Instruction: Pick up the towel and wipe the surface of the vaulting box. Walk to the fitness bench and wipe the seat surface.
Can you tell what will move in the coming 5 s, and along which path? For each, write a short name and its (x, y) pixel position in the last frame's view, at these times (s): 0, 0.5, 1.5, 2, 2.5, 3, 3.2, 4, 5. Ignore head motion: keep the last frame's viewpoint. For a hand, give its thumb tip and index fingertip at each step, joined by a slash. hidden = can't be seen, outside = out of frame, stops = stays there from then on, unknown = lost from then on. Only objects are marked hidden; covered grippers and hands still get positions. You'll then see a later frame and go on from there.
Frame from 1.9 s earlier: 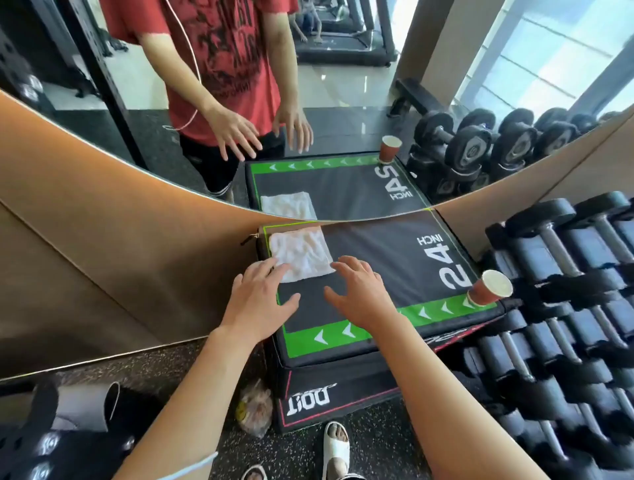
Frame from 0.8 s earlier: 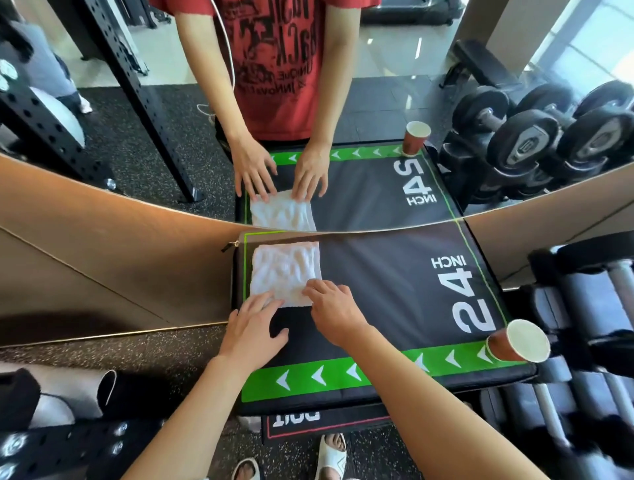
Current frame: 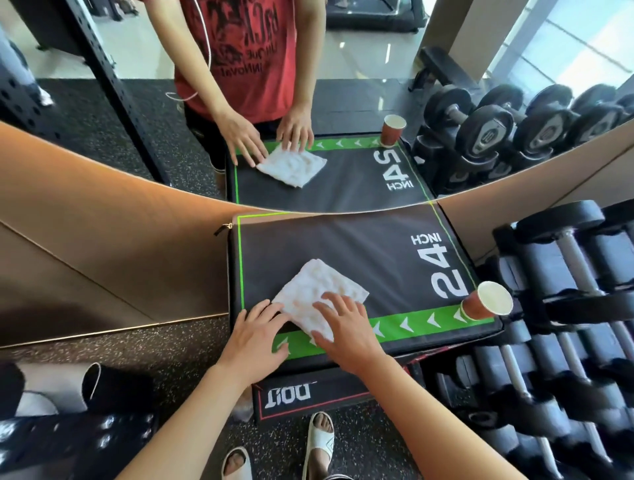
white towel: (319, 293) (307, 301) (316, 327) (330, 315) (365, 327) (395, 446) outside outside hidden
left hand: (287, 343)/(293, 317) (277, 338)/(278, 314) (282, 334)/(282, 312) (300, 315)/(302, 296) (318, 318)/(327, 301) (349, 416)/(365, 396) outside/(403, 463) outside unknown
right hand: (313, 330)/(315, 306) (301, 320)/(302, 285) (317, 340)/(308, 315) (329, 306)/(334, 298) (363, 317)/(375, 324) (398, 440)/(411, 447) outside outside unknown

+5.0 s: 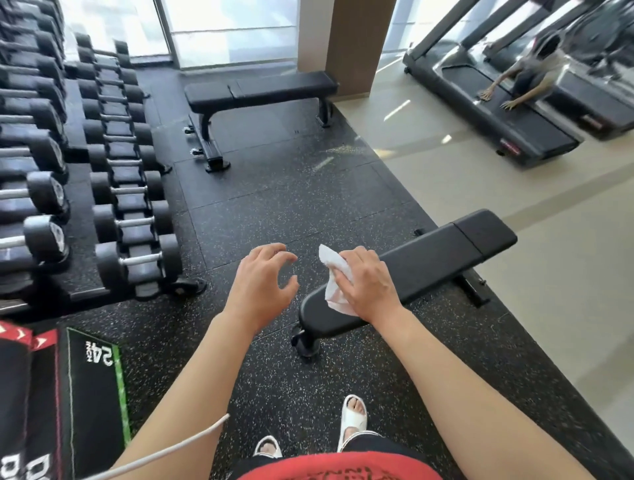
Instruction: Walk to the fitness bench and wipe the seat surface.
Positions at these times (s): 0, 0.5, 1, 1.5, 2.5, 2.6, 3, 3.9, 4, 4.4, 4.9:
white towel: (336, 279) (374, 260) (364, 276) (328, 304) (303, 304) (299, 298) (319, 322) (312, 293) (309, 293) (330, 307) (332, 295)
left hand: (295, 276)/(294, 257) (333, 260)/(327, 245) (329, 275)/(318, 267) (310, 314)/(303, 302) (309, 334)/(298, 321) (309, 334)/(298, 321) (309, 333)/(299, 321) (314, 331)/(302, 315) (312, 326)/(303, 313) (314, 312)/(310, 301) (317, 311)/(312, 301)
right hand: (336, 267)/(342, 263) (374, 248)/(374, 247) (363, 266)/(358, 259) (328, 299)/(325, 292) (304, 300)/(301, 293) (301, 293)/(300, 289) (321, 319)/(317, 314) (314, 288)/(312, 282) (311, 287)/(310, 284) (332, 303)/(327, 295) (332, 294)/(329, 283)

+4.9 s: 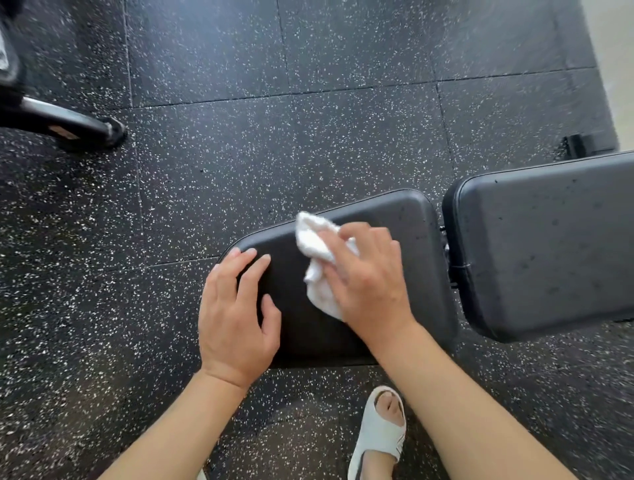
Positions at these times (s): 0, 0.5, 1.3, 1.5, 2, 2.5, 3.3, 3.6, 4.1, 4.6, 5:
white towel: (318, 261) (295, 243) (394, 271) (280, 295) (401, 315) (392, 193) (376, 214) (395, 259) (275, 330) (231, 311) (390, 247)
left hand: (262, 293)/(258, 258) (263, 295)/(257, 256) (264, 297)/(258, 256) (264, 294)/(257, 256) (305, 286)/(339, 252) (340, 279)/(360, 247) (344, 283)/(359, 251) (302, 312)/(321, 277) (226, 354)/(227, 341) (231, 350)/(232, 342) (266, 306)/(257, 281)
right hand: (322, 258)/(323, 220) (302, 243)/(302, 208) (401, 266)/(411, 232) (281, 306)/(292, 271) (407, 311)/(408, 284) (409, 183)/(407, 160) (388, 208)/(385, 179) (400, 256)/(399, 228) (285, 328)/(281, 301) (236, 317)/(243, 288) (399, 239)/(391, 210)

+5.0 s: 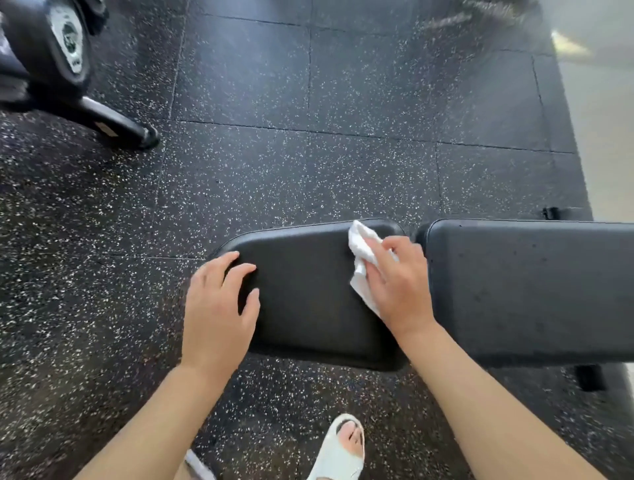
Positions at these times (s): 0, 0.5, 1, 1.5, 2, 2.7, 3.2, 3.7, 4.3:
white towel: (364, 262) (281, 246) (264, 239) (370, 225) (345, 232) (332, 229) (250, 239) (279, 232) (200, 268)
left hand: (250, 295)/(247, 273) (257, 288)/(252, 261) (279, 282)/(269, 265) (280, 282)/(266, 254) (281, 286)/(267, 258) (282, 285)/(267, 257) (279, 282)/(268, 260) (263, 313)/(262, 284) (266, 361)/(265, 328)
right hand: (371, 257)/(368, 233) (284, 235)/(289, 227) (265, 221)/(272, 229) (361, 207)/(353, 220) (336, 213)/(338, 225) (326, 213)/(325, 225) (245, 224)/(244, 227) (270, 219)/(273, 222) (183, 257)/(211, 256)

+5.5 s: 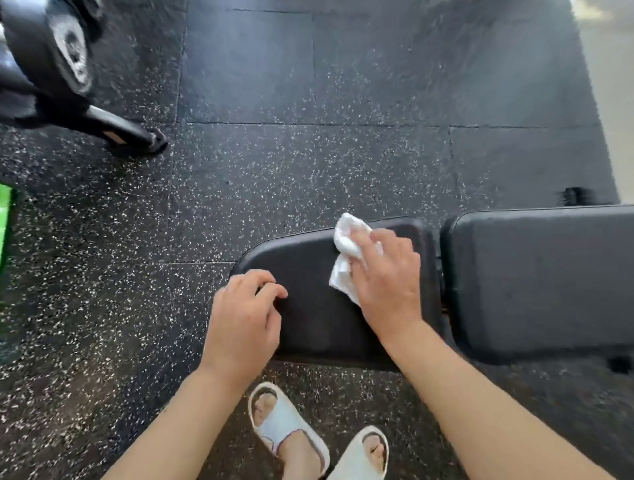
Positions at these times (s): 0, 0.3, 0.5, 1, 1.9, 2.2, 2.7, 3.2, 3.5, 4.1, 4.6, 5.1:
white towel: (347, 256) (323, 338) (395, 304) (421, 283) (416, 317) (435, 320) (352, 342) (405, 353) (297, 353) (321, 353) (387, 354) (299, 346)
left hand: (264, 307)/(279, 297) (283, 289)/(293, 279) (329, 283)/(340, 262) (369, 270)/(374, 242) (366, 272)/(375, 246) (369, 295)/(407, 290) stops
right hand: (356, 256)/(357, 231) (338, 343)/(327, 323) (406, 306)/(405, 283) (438, 284)/(442, 264) (433, 329)/(432, 315) (451, 331)/(462, 310) (360, 349)/(364, 334) (409, 369)/(423, 370) (297, 358)/(321, 366) (322, 361)/(343, 371) (390, 368)/(401, 376) (296, 355)/(322, 359)

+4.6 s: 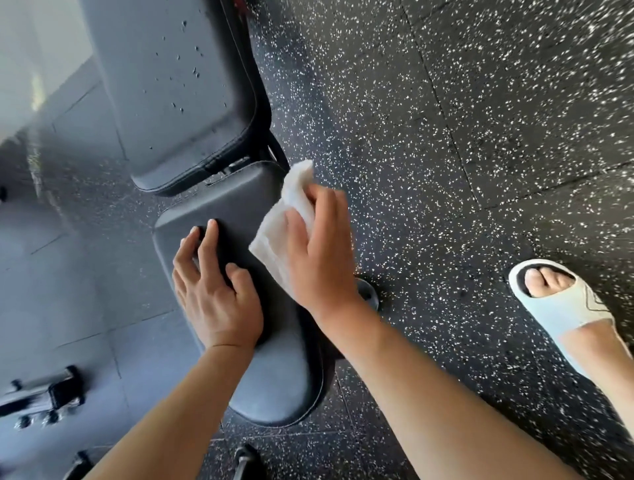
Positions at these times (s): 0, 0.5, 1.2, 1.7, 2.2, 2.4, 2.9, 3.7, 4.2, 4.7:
white towel: (282, 228) (297, 339) (211, 205) (193, 214) (234, 363) (172, 270) (214, 300) (209, 178) (137, 197) (201, 149)
left hand: (229, 271)/(212, 226) (229, 269)/(211, 226) (232, 267)/(212, 229) (233, 265)/(202, 231) (223, 386)/(208, 361) (235, 384)/(209, 360) (234, 383)/(208, 362) (157, 239)/(153, 238) (147, 216)/(158, 215) (151, 214)/(162, 214)
right hand: (299, 217)/(304, 200) (311, 337)/(310, 303) (218, 191)/(221, 187) (193, 208)/(195, 199) (236, 353)/(224, 346) (172, 268)/(161, 255) (204, 291)/(198, 288) (217, 157)/(189, 164) (138, 183)/(132, 179) (201, 132)/(181, 143)

